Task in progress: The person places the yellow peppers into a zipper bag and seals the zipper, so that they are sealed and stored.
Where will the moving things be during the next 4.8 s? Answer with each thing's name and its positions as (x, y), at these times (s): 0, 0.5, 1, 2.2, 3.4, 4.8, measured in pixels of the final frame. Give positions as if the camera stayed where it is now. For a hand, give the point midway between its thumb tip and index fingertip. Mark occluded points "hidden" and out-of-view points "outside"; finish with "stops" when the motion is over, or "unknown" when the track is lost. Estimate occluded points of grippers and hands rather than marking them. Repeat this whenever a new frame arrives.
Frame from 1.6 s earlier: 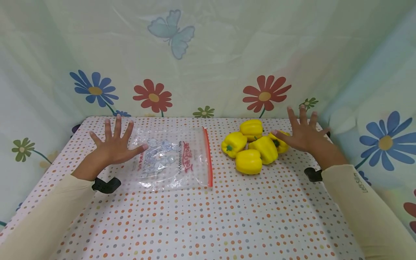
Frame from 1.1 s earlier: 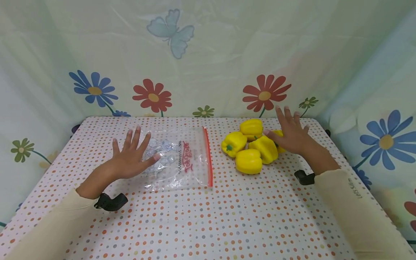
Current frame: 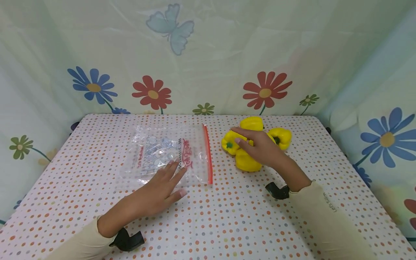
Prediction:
clear zipper bag with red seal: (167, 156) (167, 156) (165, 156) (161, 156) (158, 154) (159, 152)
right hand: (243, 135) (226, 152) (220, 158) (212, 152) stops

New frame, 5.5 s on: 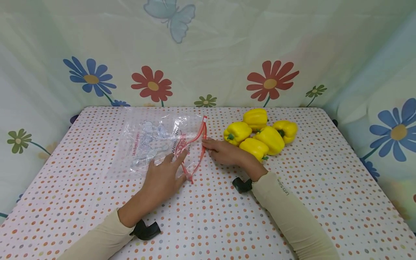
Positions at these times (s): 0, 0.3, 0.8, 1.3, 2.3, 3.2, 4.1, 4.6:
left hand: (196, 163) (195, 171) (195, 165) (189, 161) (186, 162) (186, 159) stops
right hand: (214, 146) (213, 146) (213, 146) (214, 146) (213, 144) (253, 137) (272, 144) (264, 143)

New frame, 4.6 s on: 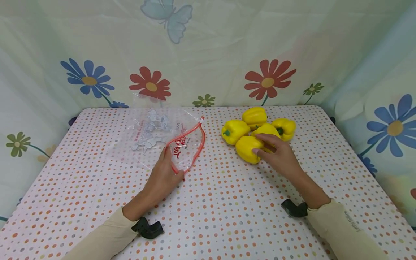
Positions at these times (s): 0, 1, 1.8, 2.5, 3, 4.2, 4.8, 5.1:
yellow bell pepper: (249, 149) (248, 149) (246, 150) (225, 147) (208, 145) (191, 138) (187, 137) (186, 137)
right hand: (263, 142) (261, 142) (259, 143) (241, 140) (224, 137) (208, 129) stops

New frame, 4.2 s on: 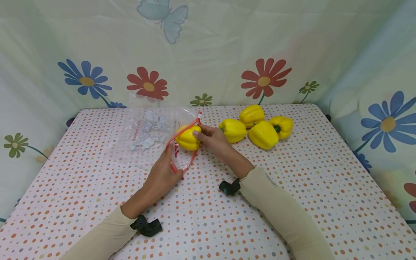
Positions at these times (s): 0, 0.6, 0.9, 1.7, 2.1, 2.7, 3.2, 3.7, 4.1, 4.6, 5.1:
yellow bell pepper: (188, 137) (185, 136) (183, 136) (182, 134) (178, 132) (171, 131) (168, 130) stops
right hand: (205, 128) (202, 127) (203, 127) (210, 131) (206, 129) (200, 129) (198, 129) (200, 129) (207, 128) (224, 122) (252, 118)

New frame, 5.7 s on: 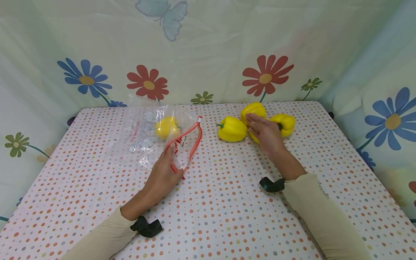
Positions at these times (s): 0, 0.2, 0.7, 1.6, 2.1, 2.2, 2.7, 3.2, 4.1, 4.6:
yellow bell pepper: (232, 129) (232, 129) (230, 129) (227, 128) (219, 134) (217, 135) (208, 138) (200, 142) (192, 135) (188, 135)
right hand: (259, 117) (254, 119) (248, 124) (245, 125) (237, 131) (236, 132) (226, 134) (216, 136) (210, 130) (207, 131)

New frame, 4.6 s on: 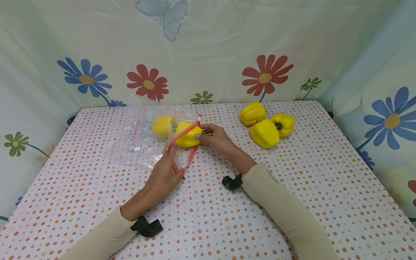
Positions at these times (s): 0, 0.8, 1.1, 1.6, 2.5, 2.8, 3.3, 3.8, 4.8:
yellow bell pepper: (188, 134) (185, 134) (183, 134) (181, 134) (173, 134) (171, 134) (170, 135) (168, 135) (167, 136)
right hand: (207, 131) (214, 128) (213, 128) (210, 127) (203, 126) (202, 127) (200, 128) (197, 129) (203, 129)

